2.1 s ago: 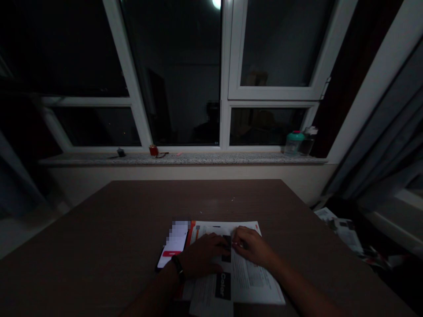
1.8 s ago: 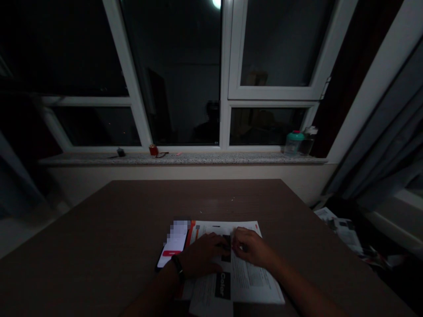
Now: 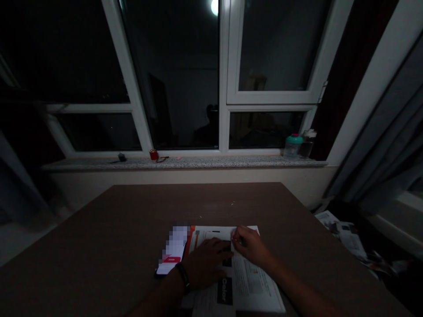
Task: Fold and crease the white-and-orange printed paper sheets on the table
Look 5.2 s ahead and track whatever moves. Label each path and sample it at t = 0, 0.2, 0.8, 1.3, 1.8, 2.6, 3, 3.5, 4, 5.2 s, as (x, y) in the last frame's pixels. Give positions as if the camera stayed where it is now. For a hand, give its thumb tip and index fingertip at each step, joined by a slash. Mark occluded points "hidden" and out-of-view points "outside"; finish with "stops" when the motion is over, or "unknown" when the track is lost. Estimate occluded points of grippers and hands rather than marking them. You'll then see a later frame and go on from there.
white-and-orange printed paper sheet: (215, 284) (216, 284) (216, 281) (216, 280) (233, 276) (236, 275) (235, 275) (215, 278) (210, 281) (227, 278)
small pink creasing tool: (235, 239) (234, 239) hidden hidden (236, 237) (239, 241) (239, 241) (239, 231) (234, 237) (241, 230)
left hand: (226, 279)/(236, 257) (227, 279)/(237, 256) (224, 275)/(237, 257) (225, 278)/(236, 255) (221, 266)/(234, 243) (213, 260)/(214, 238) (213, 260)/(216, 242) (219, 270)/(226, 250) (223, 277)/(232, 250) (221, 269)/(229, 247)
right hand: (237, 240)/(237, 242) (238, 241)/(236, 242) (236, 240)/(234, 245) (236, 232)/(234, 235) (237, 237)/(235, 240) (237, 251)/(231, 240) (236, 251)/(231, 240) (239, 233)/(234, 231) (234, 240)/(235, 239) (240, 231)/(238, 234)

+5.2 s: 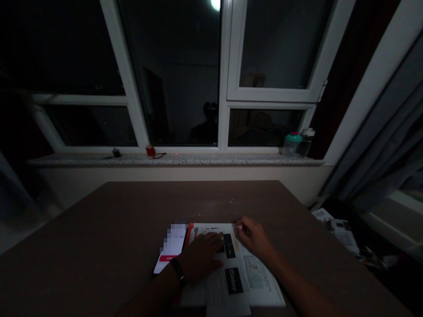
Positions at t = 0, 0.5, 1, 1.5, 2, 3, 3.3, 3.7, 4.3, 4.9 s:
white-and-orange printed paper sheet: (226, 276) (237, 272) (239, 271) (237, 271) (237, 271) (236, 272) (235, 272) (234, 271) (234, 270) (228, 271)
small pink creasing tool: (240, 227) (236, 239) (239, 238) (237, 239) (237, 239) (237, 239) (236, 240) (235, 237) (238, 232) (240, 233)
left hand: (220, 267)/(228, 244) (215, 253)/(221, 235) (215, 251)/(214, 236) (215, 250)/(212, 237) (214, 249)/(212, 236) (215, 250)/(212, 236) (215, 250)/(212, 240) (216, 252)/(223, 235) (223, 253)/(224, 229) (224, 251)/(225, 230)
right hand: (239, 229)/(237, 231) (233, 254)/(230, 239) (236, 253)/(231, 237) (234, 253)/(230, 238) (234, 252)/(229, 237) (233, 253)/(229, 238) (233, 253)/(228, 238) (233, 252)/(228, 236) (236, 236)/(232, 233) (236, 234)/(233, 236)

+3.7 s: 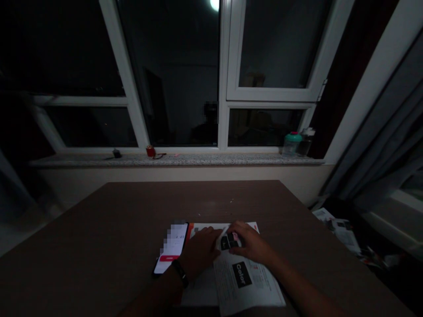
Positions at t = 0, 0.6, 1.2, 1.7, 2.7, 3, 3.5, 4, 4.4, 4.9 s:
white-and-orange printed paper sheet: (235, 271) (235, 270) (228, 271) (212, 256) (221, 260) (222, 260) (218, 253) (221, 252) (227, 254) (233, 256)
small pink creasing tool: (235, 237) (238, 232) (241, 233) (247, 240) (248, 231) (247, 232) (247, 231) (247, 229) (251, 226) (245, 227)
left hand: (216, 252)/(223, 235) (224, 253)/(225, 229) (224, 251)/(226, 231) (215, 237)/(218, 244) (226, 268)/(232, 249) (223, 279)/(233, 250) (215, 261)/(232, 252) (222, 273)/(235, 257) (222, 263)/(228, 258) (225, 276)/(233, 262)
right hand: (233, 252)/(228, 236) (236, 236)/(232, 233) (236, 234)/(234, 236) (246, 244)/(242, 246) (247, 235)/(242, 235) (247, 235)/(242, 235) (244, 235)/(241, 234) (245, 235)/(241, 230) (249, 234)/(244, 227) (238, 232)/(240, 228)

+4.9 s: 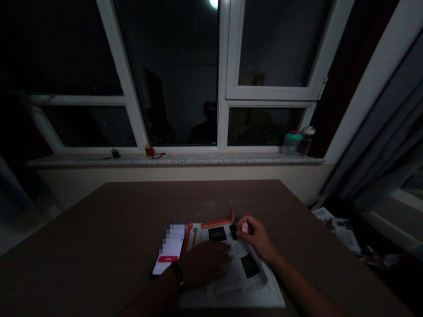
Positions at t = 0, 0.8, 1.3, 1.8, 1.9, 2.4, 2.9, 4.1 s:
small pink creasing tool: (245, 227) (235, 237) (229, 238) (241, 237) stops
left hand: (225, 277)/(233, 263) (211, 237)/(213, 228) (220, 257)/(220, 234) (217, 260)/(218, 236) (217, 260)/(217, 235) (217, 257)/(219, 235) (217, 261)/(218, 236) (217, 265)/(217, 236)
right hand: (237, 232)/(240, 229) (237, 245)/(227, 235) (230, 248)/(220, 235) (234, 242)/(231, 234) (234, 244)/(231, 234) (233, 246)/(229, 236) stops

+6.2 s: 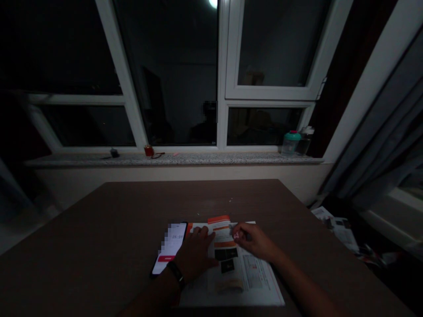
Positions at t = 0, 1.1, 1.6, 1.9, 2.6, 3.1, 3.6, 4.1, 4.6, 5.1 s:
white-and-orange printed paper sheet: (225, 255) (225, 256) (226, 256) (225, 256) (225, 256) (225, 256) (224, 256) (215, 249) stops
small pink creasing tool: (237, 235) (240, 235) (244, 248) (243, 244) (241, 239) (242, 242) (237, 234) (236, 234) (230, 239) (230, 251)
left hand: (217, 264)/(217, 237) (216, 265)/(216, 237) (216, 264)/(216, 236) (216, 264)/(216, 236) (216, 266)/(216, 236) (218, 264)/(234, 254) (226, 272)/(239, 258) (222, 263)/(230, 254) (222, 265)/(232, 252) (232, 283)/(234, 253)
right hand: (236, 239)/(234, 238) (240, 238)/(238, 238) (242, 256)/(241, 255) (241, 250)/(239, 249) (239, 244)/(238, 244) (239, 248)/(238, 248) (239, 239)/(235, 238) (236, 238)/(237, 238) (231, 244)/(231, 240) (233, 262)/(236, 256)

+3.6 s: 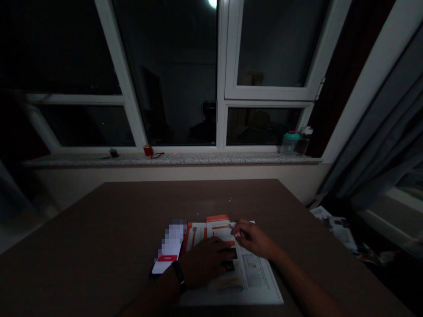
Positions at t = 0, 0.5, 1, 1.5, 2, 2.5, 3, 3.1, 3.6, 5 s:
white-and-orange printed paper sheet: (224, 255) (215, 249) (215, 249) (215, 249) (215, 246) (215, 246) (215, 245) (215, 245) (215, 245) (216, 251)
small pink creasing tool: (237, 233) (236, 234) (230, 238) (230, 250) (230, 242) (232, 262) (230, 251) (230, 245) (230, 260) (234, 234)
left hand: (226, 272)/(239, 258) (222, 263)/(230, 253) (222, 265)/(232, 252) (232, 282)/(234, 253) (228, 286)/(231, 245) (227, 286)/(229, 247) (226, 275)/(230, 247) (225, 273)/(230, 247) (224, 274)/(229, 248) (227, 275)/(231, 260)
right hand: (239, 238)/(234, 237) (236, 238)/(237, 237) (231, 243)/(231, 240) (233, 262)/(236, 256) (232, 248)/(233, 246) (234, 268)/(236, 264) (233, 259)/(236, 256) (232, 252)/(234, 250) (234, 269)/(235, 265) (235, 237)/(237, 237)

